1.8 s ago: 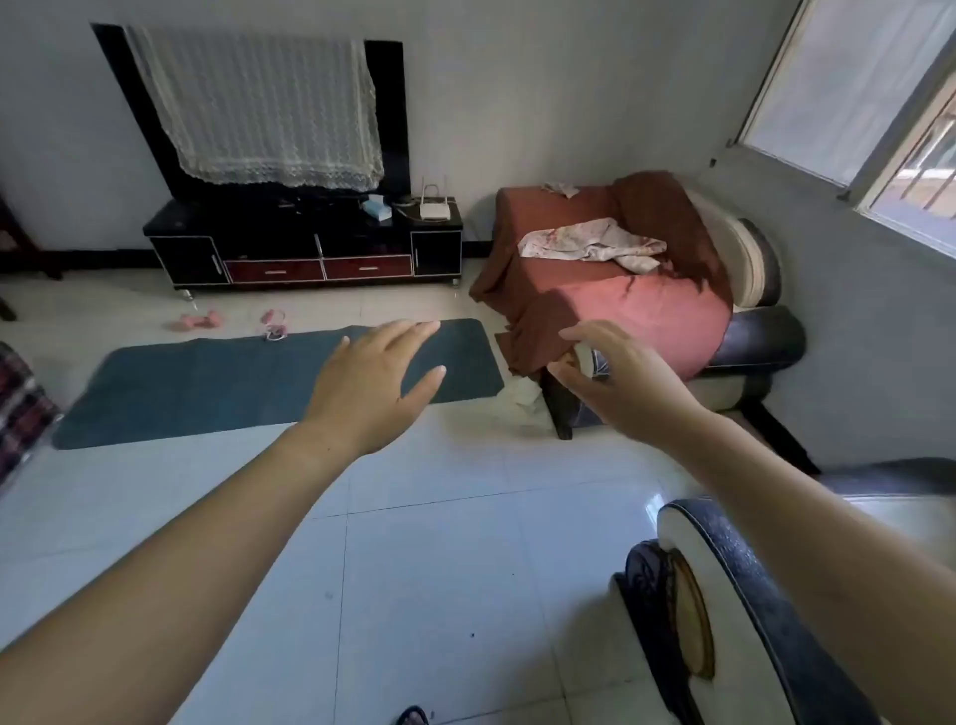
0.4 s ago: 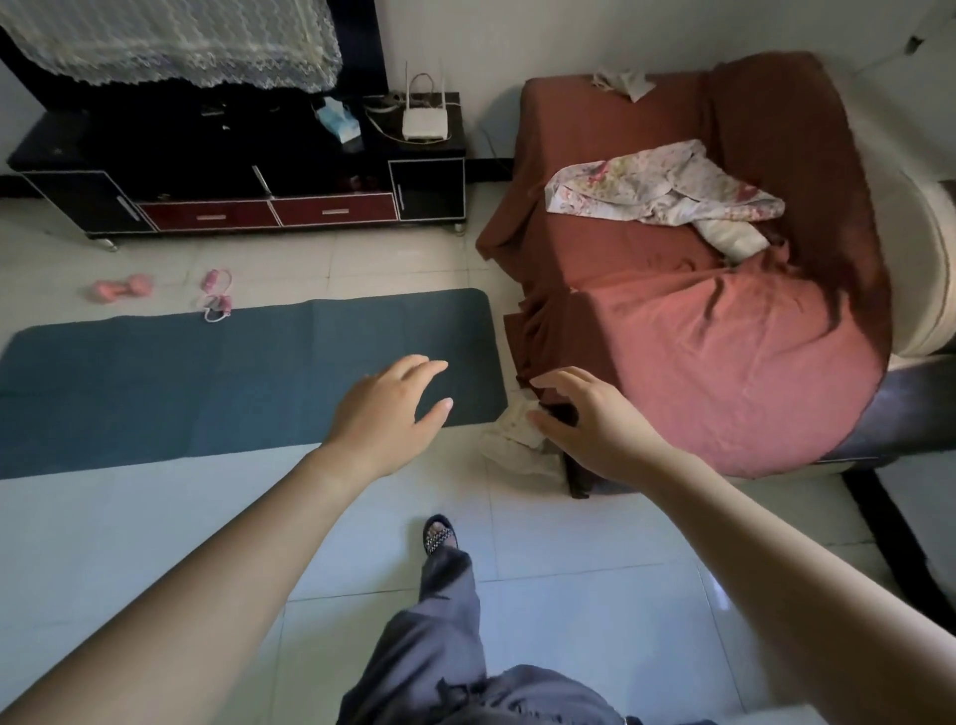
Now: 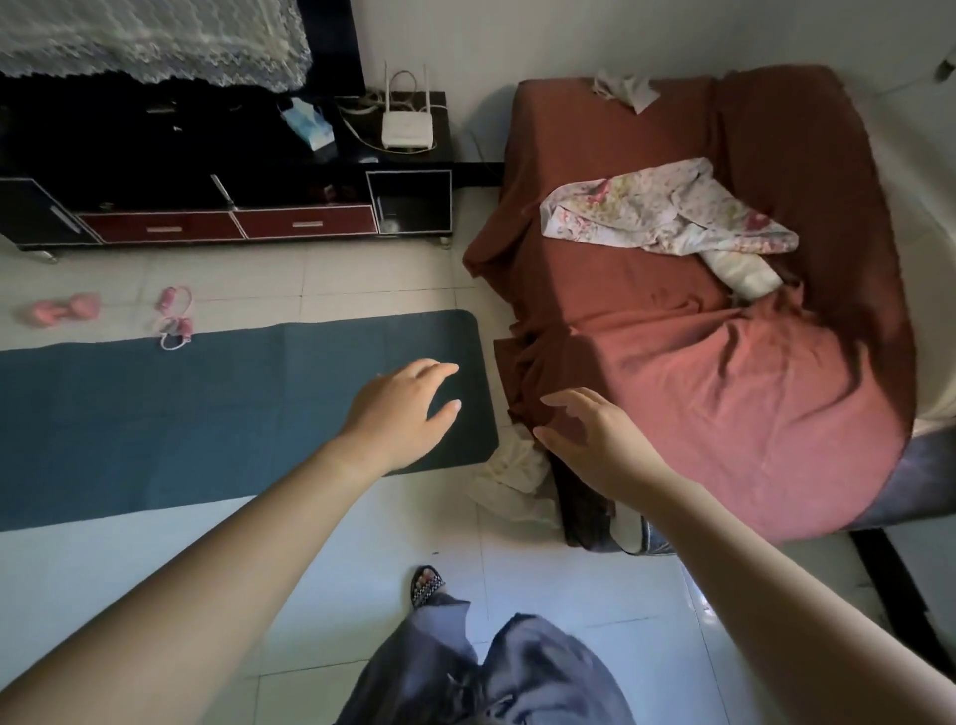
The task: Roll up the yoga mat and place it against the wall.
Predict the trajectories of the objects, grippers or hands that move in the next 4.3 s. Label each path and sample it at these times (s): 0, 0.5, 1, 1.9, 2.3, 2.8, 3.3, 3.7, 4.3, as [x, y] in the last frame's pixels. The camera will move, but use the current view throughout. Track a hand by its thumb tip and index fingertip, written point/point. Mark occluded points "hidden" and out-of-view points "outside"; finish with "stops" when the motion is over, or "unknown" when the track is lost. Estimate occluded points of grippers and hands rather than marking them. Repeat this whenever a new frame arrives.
blue and green yoga mat: [224, 416] [224, 416] [224, 416] [224, 416] [224, 416] [224, 416] [224, 416] [385, 398] [383, 400]
left hand: [458, 393]/[458, 357] [449, 328]/[440, 306] [445, 316]/[441, 301] [439, 396]/[439, 384] [435, 437]/[435, 422] [431, 433]/[432, 417] [435, 423]/[435, 407] [441, 398]/[440, 391] [462, 407]/[459, 395]
right hand: [536, 424]/[541, 392] [528, 338]/[525, 320] [499, 330]/[500, 318] [465, 395]/[472, 385] [473, 429]/[485, 418] [474, 427]/[489, 415] [475, 420]/[486, 412] [471, 402]/[468, 399] [469, 398]/[461, 394]

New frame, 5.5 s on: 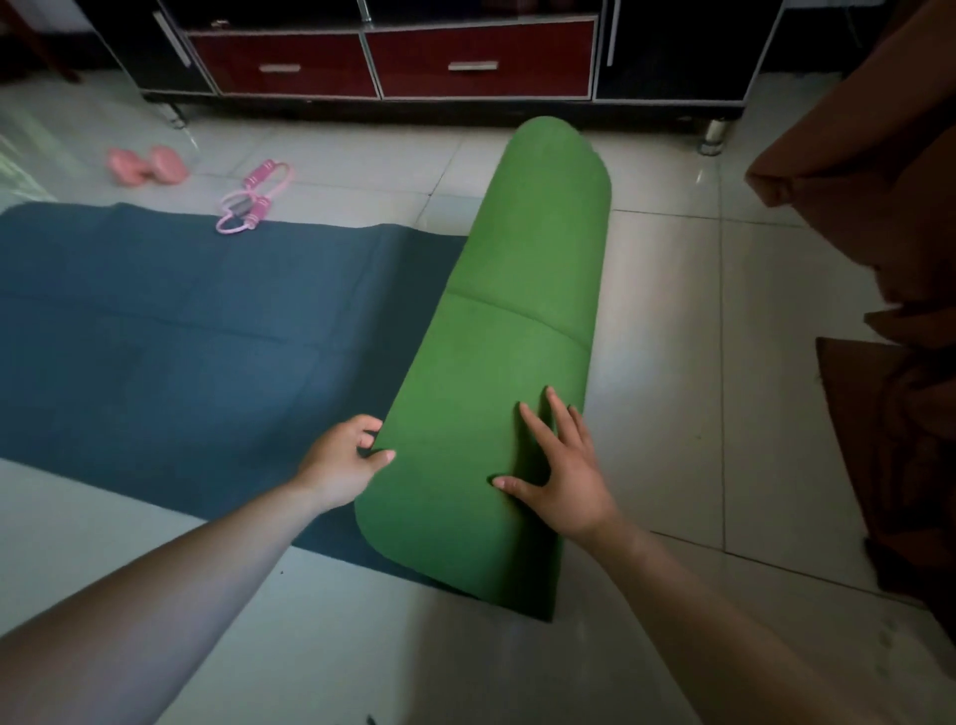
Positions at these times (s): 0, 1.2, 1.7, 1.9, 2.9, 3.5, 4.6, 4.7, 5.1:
blue and green yoga mat: [344, 359] [326, 364] [327, 368] [349, 365] [502, 396] [473, 396] [466, 400] [468, 403] [450, 394]
left hand: [392, 456]/[389, 436] [438, 449]/[428, 409] [427, 455]/[417, 420] [466, 460]/[459, 424] [622, 408]/[613, 379] [585, 486]/[582, 443] [526, 475]/[502, 420] [506, 474]/[488, 419] [453, 474]/[447, 424]
right hand: [493, 478]/[523, 397] [469, 455]/[529, 400] [500, 457]/[550, 393] [535, 451]/[577, 390] [682, 499]/[738, 450] [670, 533]/[740, 470] [662, 547]/[736, 470] [658, 548]/[727, 470] [616, 540]/[652, 468]

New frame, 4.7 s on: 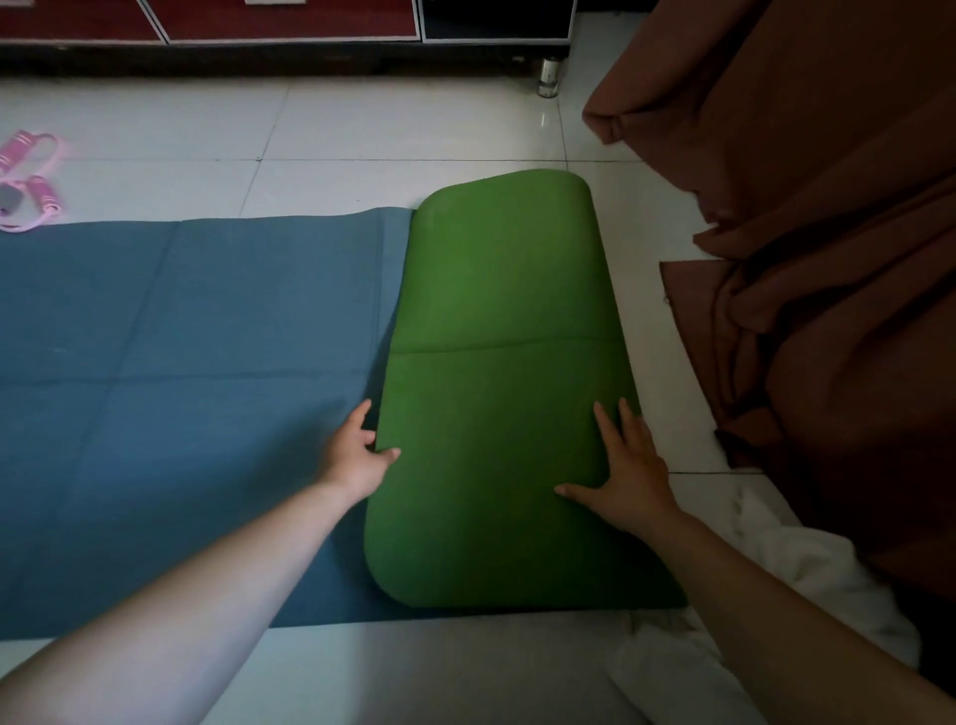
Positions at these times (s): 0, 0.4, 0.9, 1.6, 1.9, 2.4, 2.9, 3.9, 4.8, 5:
blue and green yoga mat: [344, 389] [320, 385] [315, 381] [395, 375] [404, 375] [396, 377] [391, 382] [214, 411] [89, 401] [62, 406]
left hand: [398, 454]/[369, 402] [341, 469]/[324, 417] [347, 470]/[320, 416] [510, 458]/[513, 411] [509, 469]/[516, 420] [492, 482]/[506, 428] [496, 490]/[501, 434] [447, 378]/[429, 340] [158, 445]/[158, 409] [120, 457]/[92, 417]
right hand: [554, 487]/[601, 399] [515, 490]/[537, 413] [507, 471]/[540, 380] [576, 450]/[628, 386] [582, 449]/[629, 389] [580, 459]/[604, 405] [580, 457]/[644, 406] [430, 428]/[457, 338] [272, 499]/[288, 386] [233, 511]/[234, 403]

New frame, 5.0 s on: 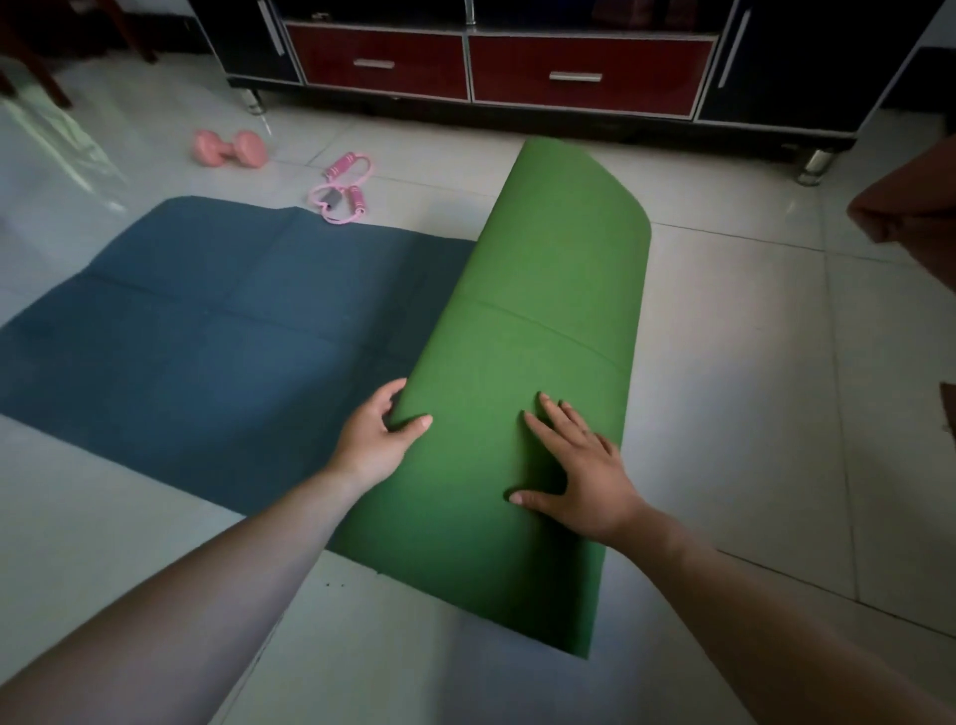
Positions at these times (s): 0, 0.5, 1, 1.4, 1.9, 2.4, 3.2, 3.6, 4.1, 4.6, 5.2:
blue and green yoga mat: [411, 366] [381, 354] [392, 355] [400, 349] [392, 363] [461, 378] [570, 444] [583, 445] [654, 455] [696, 473] [503, 470]
left hand: [430, 419]/[413, 380] [397, 420]/[385, 384] [439, 415]/[447, 385] [453, 417]/[454, 382] [467, 514]/[471, 463] [549, 512]/[564, 464] [604, 543]/[602, 477] [606, 538]/[590, 464] [664, 560]/[668, 491] [754, 445]/[741, 389] [620, 385]/[584, 344]
right hand: [510, 495]/[525, 403] [452, 482]/[475, 415] [465, 442]/[475, 403] [498, 468]/[512, 429] [515, 510]/[570, 463] [651, 468]/[689, 410] [842, 624]/[869, 558] [857, 609]/[889, 551] outside outside/[945, 486] [597, 478]/[606, 390]

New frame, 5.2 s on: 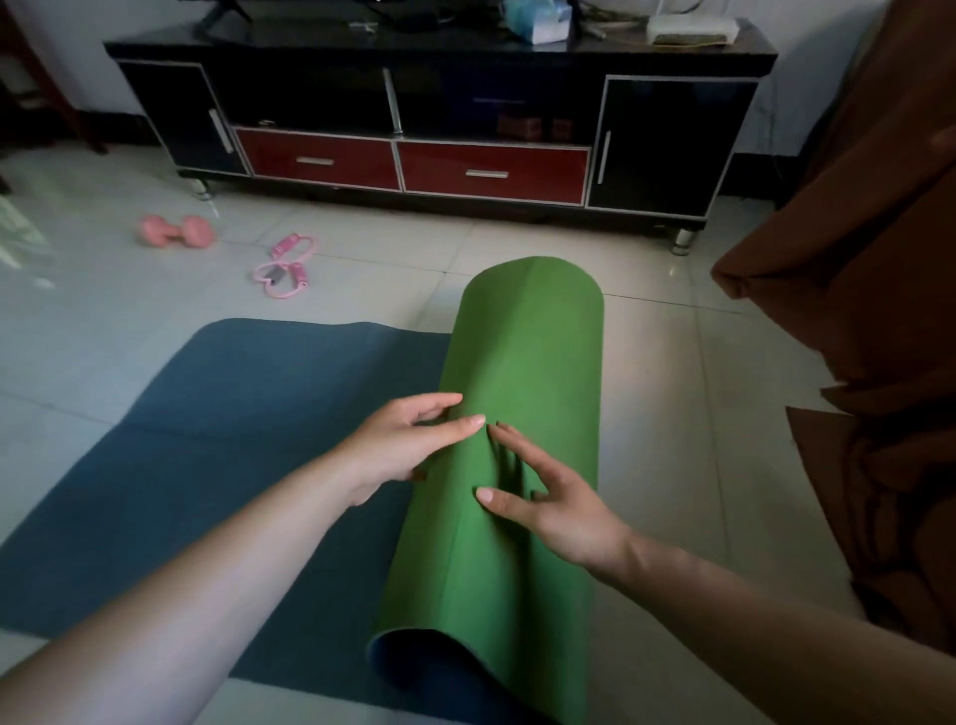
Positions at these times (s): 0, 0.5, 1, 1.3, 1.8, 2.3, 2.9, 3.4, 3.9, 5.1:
blue and green yoga mat: [403, 493] [343, 468] [325, 465] [323, 466] [327, 455] [330, 461] [329, 457] [329, 456] [408, 476] [533, 495]
left hand: [485, 416]/[471, 389] [328, 472]/[334, 416] [309, 523]/[297, 471] [305, 528]/[290, 478] [366, 530]/[358, 471] [396, 550]/[388, 486] [382, 546]/[374, 487] [331, 510]/[307, 473] [420, 529]/[402, 488] [522, 556]/[498, 501]
right hand: [475, 491]/[486, 423] [431, 518]/[453, 439] [409, 546]/[437, 471] [411, 572]/[426, 493] [423, 568]/[434, 502] [453, 549]/[486, 486] [447, 549]/[496, 486] [456, 544]/[501, 478] [564, 547]/[601, 475] [692, 587]/[762, 546]

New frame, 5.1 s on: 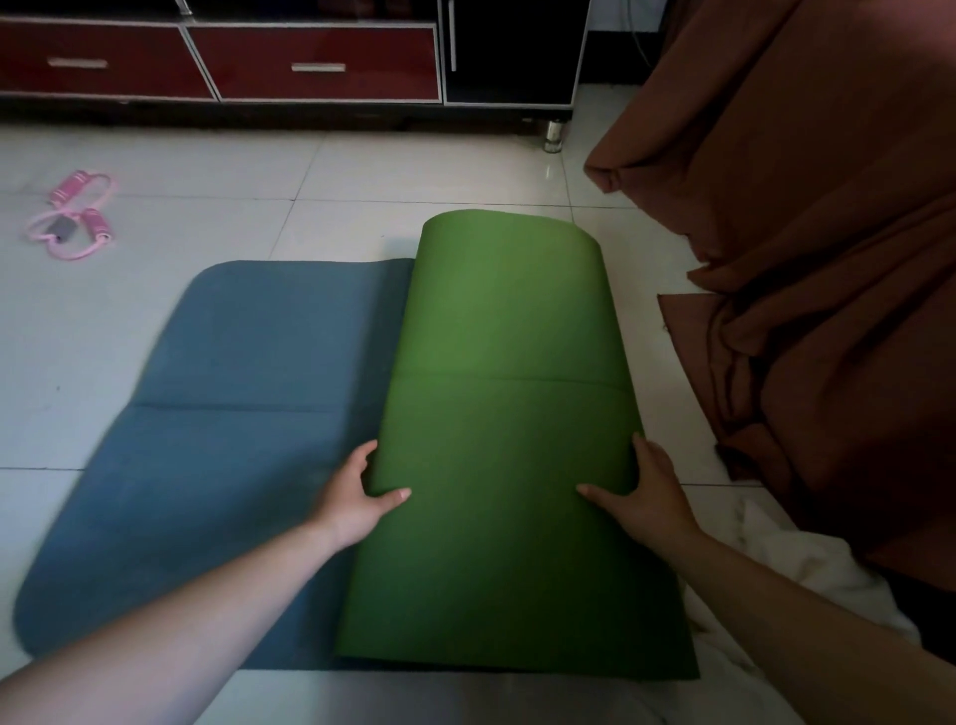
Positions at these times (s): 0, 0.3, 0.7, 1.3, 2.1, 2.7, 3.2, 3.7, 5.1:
blue and green yoga mat: [411, 433] [407, 437] [402, 433] [407, 433] [399, 432] [406, 428] [439, 425] [437, 419] [229, 442]
left hand: [407, 499]/[377, 447] [407, 498]/[379, 441] [408, 497]/[378, 435] [404, 495]/[382, 441] [392, 526]/[370, 472] [481, 494]/[484, 423] [516, 489]/[504, 422] [514, 479]/[501, 417] [220, 410]/[202, 345]
right hand: [576, 487]/[638, 432] [528, 487]/[572, 415] [490, 513]/[516, 431] [469, 494]/[495, 415] [457, 522]/[467, 441] [548, 487]/[577, 424] [601, 497]/[646, 441] [592, 489]/[655, 456] [208, 472]/[260, 363]

